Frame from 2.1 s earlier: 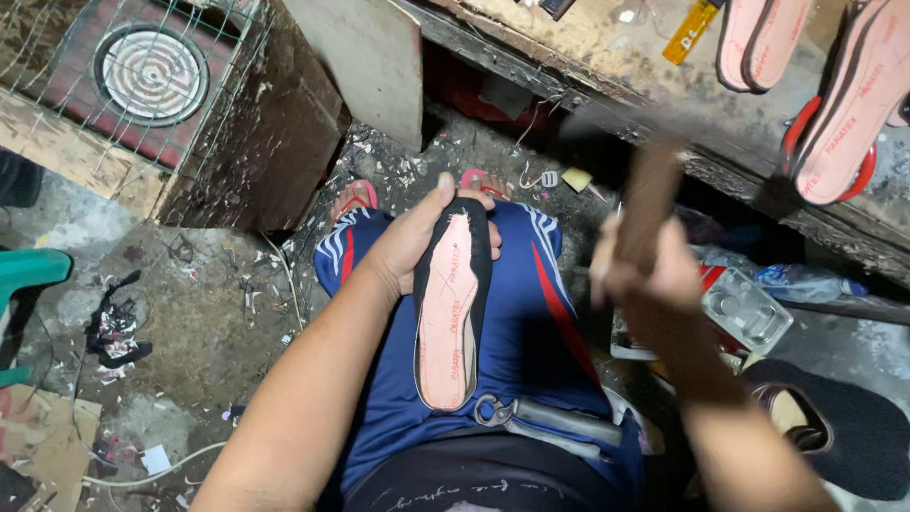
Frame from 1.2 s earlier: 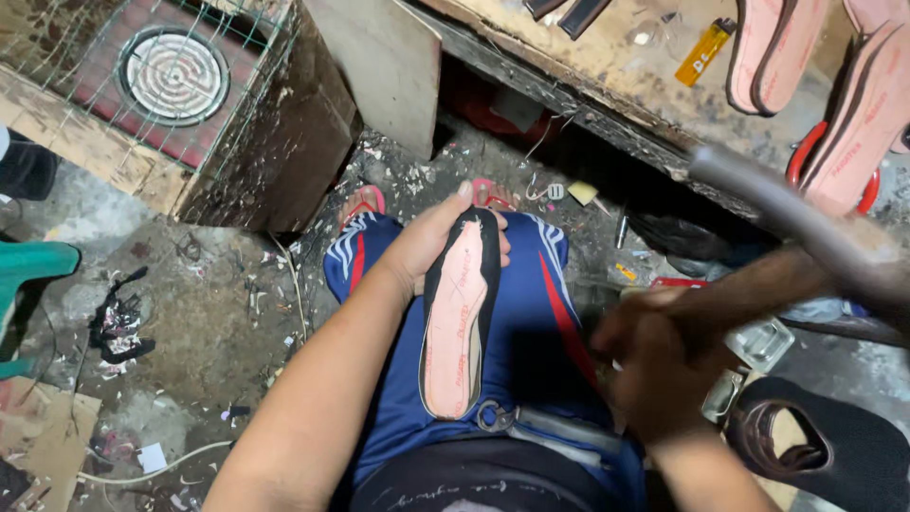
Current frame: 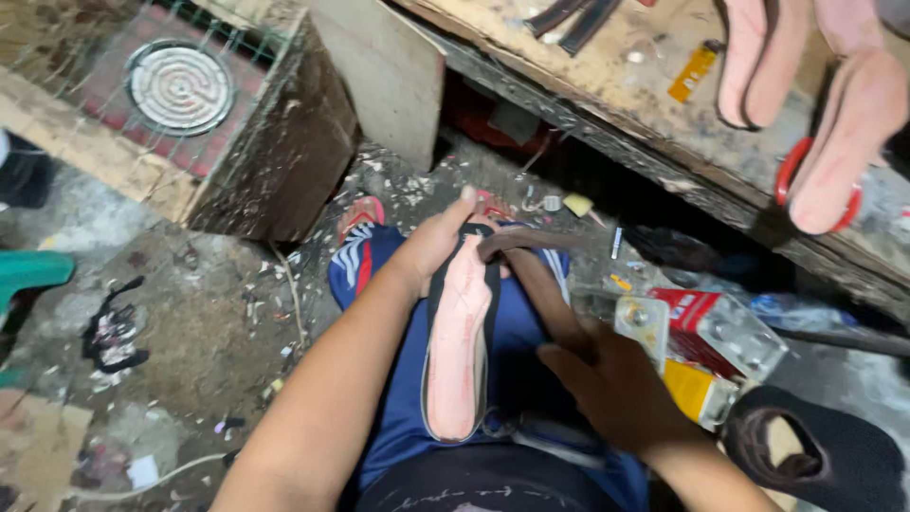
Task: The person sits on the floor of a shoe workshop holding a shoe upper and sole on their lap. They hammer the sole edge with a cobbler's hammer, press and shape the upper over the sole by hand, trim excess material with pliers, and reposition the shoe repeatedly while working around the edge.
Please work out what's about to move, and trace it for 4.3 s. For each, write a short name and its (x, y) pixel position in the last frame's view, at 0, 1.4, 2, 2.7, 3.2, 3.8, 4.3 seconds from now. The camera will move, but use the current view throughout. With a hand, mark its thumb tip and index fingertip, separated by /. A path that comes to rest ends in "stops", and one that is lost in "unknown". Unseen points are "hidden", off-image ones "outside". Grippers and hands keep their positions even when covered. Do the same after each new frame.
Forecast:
black shoe on a last with pink insole: (461, 333) (416, 322) (416, 322) (344, 352) (352, 363) (308, 276) (317, 249)
cobbler's hammer with wooden handle: (547, 296) (370, 381) (419, 360) (494, 499) (495, 439) (628, 124) (653, 130)
left hand: (474, 181)/(505, 231) (417, 319)/(397, 278) (406, 321)/(388, 276) (374, 380)/(349, 301) (384, 381)/(354, 311) (308, 276)/(273, 208) (336, 272)/(300, 206)
right hand: (551, 349)/(570, 359) (463, 373)/(481, 345) (474, 379)/(489, 347) (567, 393)/(576, 304) (550, 376)/(550, 292) (640, 159)/(645, 103) (597, 140)/(618, 108)

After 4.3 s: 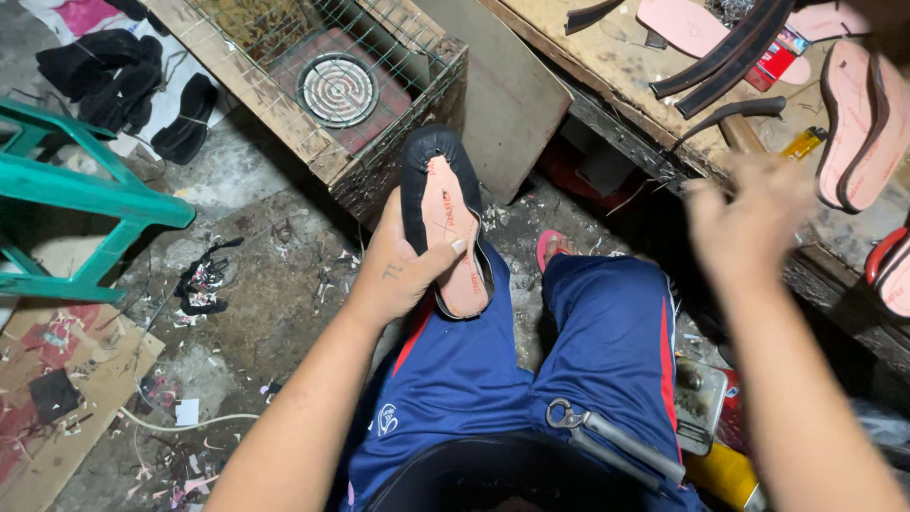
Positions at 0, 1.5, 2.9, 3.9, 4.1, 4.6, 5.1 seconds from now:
black shoe on a last with pink insole: (445, 222) (513, 236) (545, 337) (555, 366) (525, 345) (555, 359) (541, 356)
metal pincers with grey grips: (607, 437) (616, 439) (641, 479) stops
left hand: (457, 243)/(439, 186) (520, 280)/(496, 205) (519, 357)/(540, 294) (545, 365)/(566, 344) (513, 315)/(532, 307) (524, 353)/(502, 323) (551, 366)/(543, 260)
right hand: (695, 189)/(722, 164) (591, 449)/(603, 408) (577, 329)/(590, 270) (577, 361)/(577, 297) (548, 378)/(588, 298) (623, 332)/(578, 306) (597, 315)/(589, 296)

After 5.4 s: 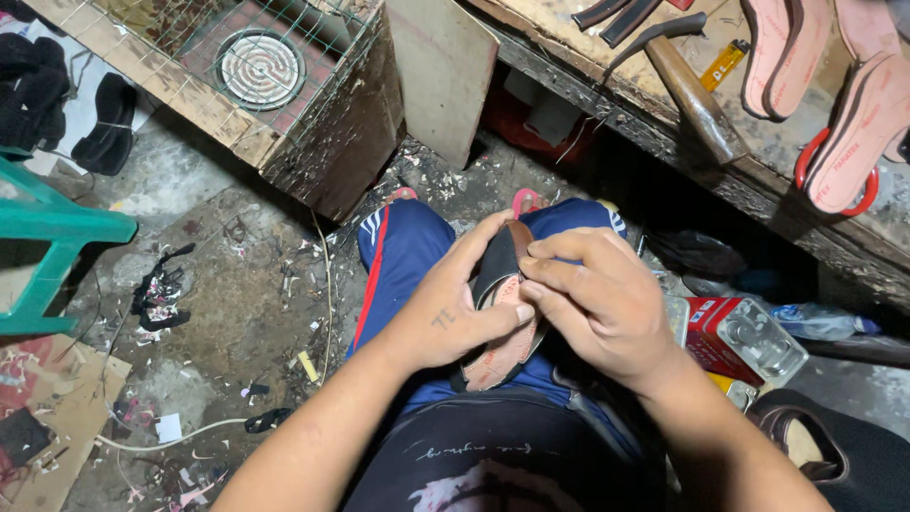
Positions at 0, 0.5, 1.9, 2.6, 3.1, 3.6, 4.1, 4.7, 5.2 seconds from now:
black shoe on a last with pink insole: (500, 309) (500, 310) (436, 249) (439, 290) (370, 200) (437, 237) (485, 288) (435, 182) (511, 243)
metal pincers with grey grips: (586, 398) (586, 398) (586, 398) (586, 398) (595, 395) (535, 363) (554, 373) (492, 253) (563, 281)
left hand: (521, 314)/(507, 214) (513, 307)/(507, 217) (451, 299)/(408, 184) (449, 331)/(422, 217) (389, 230)/(314, 106) (463, 272)/(425, 167) (494, 301)/(481, 221) (446, 214)/(416, 113) (544, 228)/(549, 174)
right hand: (529, 293)/(531, 271) (528, 275)/(537, 260) (601, 258)/(614, 233) (838, 190)/(808, 192) (581, 419)/(601, 375) (540, 406)/(497, 338) (549, 414)/(512, 331) (477, 249)/(499, 213) (545, 275)/(540, 281)

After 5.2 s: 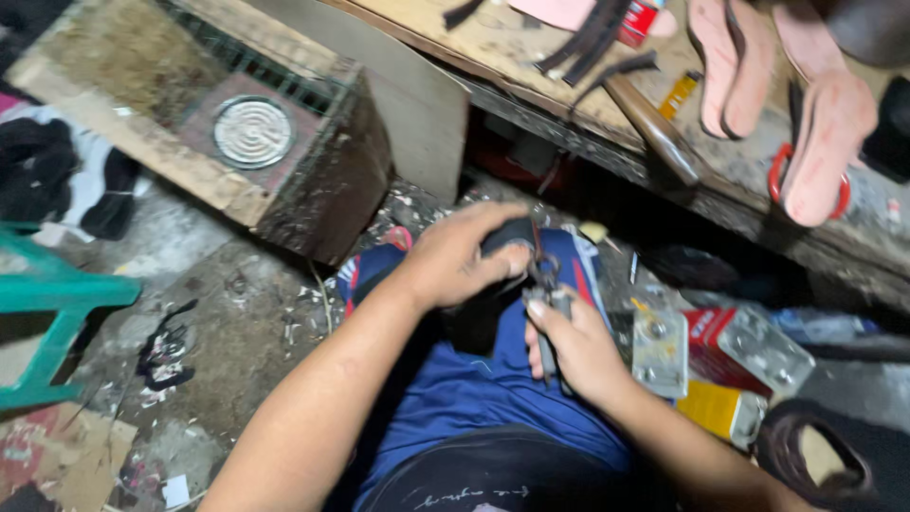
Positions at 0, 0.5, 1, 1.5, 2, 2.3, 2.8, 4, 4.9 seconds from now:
black shoe on a last with pink insole: (495, 277) (485, 293) (487, 287) (485, 284) (487, 285) (485, 287) (487, 284) (451, 226) (435, 245)
metal pincers with grey grips: (549, 310) (592, 396) (613, 411) stops
thin metal rod tool: hidden hidden hidden hidden (778, 162) (778, 162) hidden (794, 179) (480, 323)
stack of pink insoles: (825, 148) (825, 148) (825, 148) (843, 123) (848, 122) (854, 105) (829, 121) stops
red-handled scissors: (781, 165) (781, 165) (781, 165) (781, 165) (791, 157) (804, 141) (773, 137) stops
left hand: (525, 260)/(525, 208) (556, 300)/(562, 263) (558, 299)/(560, 263) (559, 296)/(561, 260) (561, 296)/(560, 262) (560, 295)/(560, 261) (562, 296)/(563, 262) (461, 239)/(435, 152) (452, 298)/(404, 178)
right hand: (534, 304)/(530, 311) (569, 437)/(561, 376) (753, 217)/(783, 186) (750, 176)/(759, 170) (775, 201)/(813, 163) (795, 202)/(809, 172) (770, 172)/(762, 166) (837, 230)/(843, 238) (519, 349)/(498, 340)

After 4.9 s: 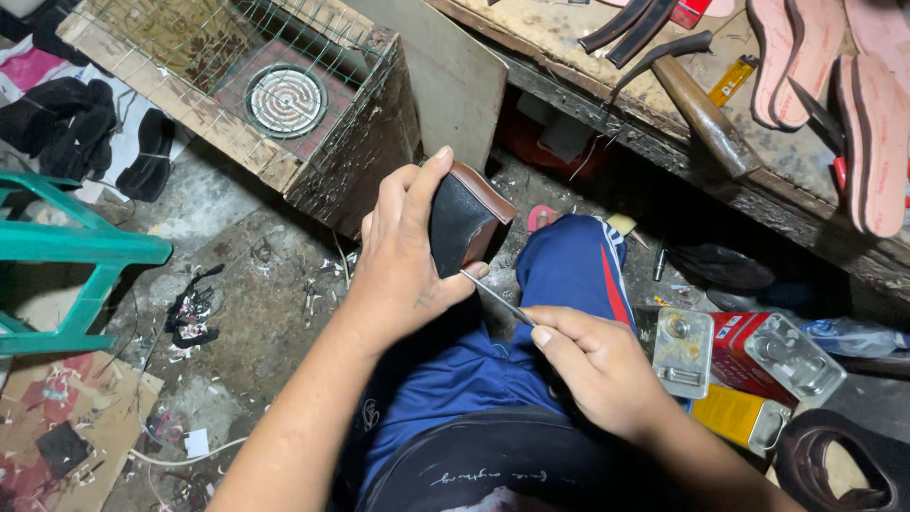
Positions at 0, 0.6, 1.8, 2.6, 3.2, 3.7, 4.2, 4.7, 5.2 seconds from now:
black shoe on a last with pink insole: (466, 220) (443, 273) (453, 350) (452, 354) (470, 285) (479, 302) (514, 367) (495, 342) (467, 317)
thin metal rod tool: (505, 303) (516, 369) hidden (785, 73) (744, 95) stops
left hand: (478, 277)/(441, 149) (467, 312)/(411, 212) (488, 379)/(432, 271) (482, 389)/(431, 300) (437, 297)/(409, 231) (463, 310)/(469, 271) (505, 406)/(501, 345) (484, 361)/(489, 319) (452, 314)/(464, 284)
right hand: (541, 334)/(520, 323) (540, 390)/(496, 381) (524, 399)/(503, 393) (792, 91)/(790, 62) (506, 293)/(500, 251) (526, 311)/(537, 233) (538, 394)/(520, 318) (533, 318)/(489, 291) (514, 300)/(516, 249)

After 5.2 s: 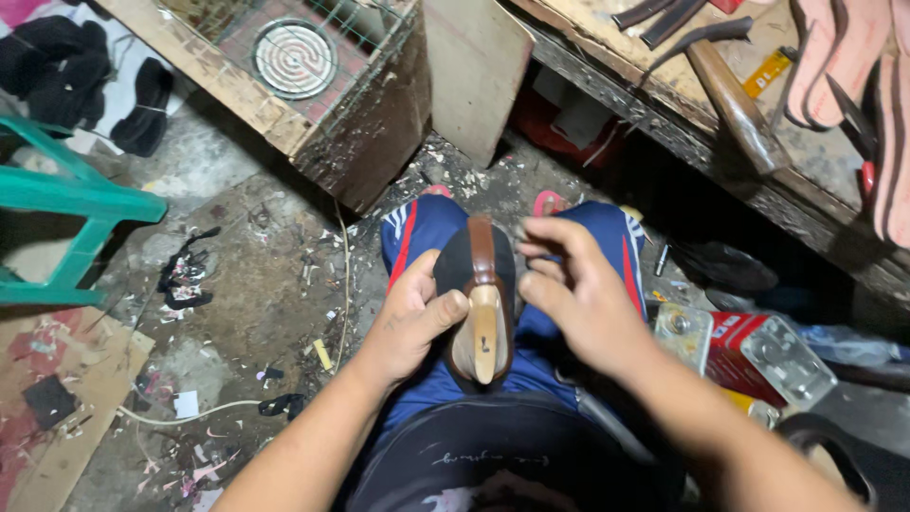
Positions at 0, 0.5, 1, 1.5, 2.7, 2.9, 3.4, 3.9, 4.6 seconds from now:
black shoe on a last with pink insole: (478, 299) (507, 312) (455, 230) (470, 255) (451, 188) (516, 221) (494, 267) (491, 271) (514, 267)
metal pincers with grey grips: (597, 410) (598, 399) (599, 394) (536, 357) (500, 266) (568, 307) (593, 326) (613, 320) (608, 332)
left hand: (464, 295)/(475, 264) (478, 314)/(456, 225) (461, 238)/(425, 132) (468, 296)/(458, 182) (451, 213)/(447, 108) (528, 247)/(553, 169) (579, 261)/(573, 234) (574, 276)/(580, 244) (579, 267)/(593, 229)
right hand: (526, 285)/(531, 232) (554, 279)/(521, 262) (586, 415)/(622, 369) (544, 406)/(514, 330) (494, 282)/(485, 271) (552, 328)/(538, 308) (581, 312)/(555, 304) (597, 310)/(568, 299) (601, 331)/(569, 317)

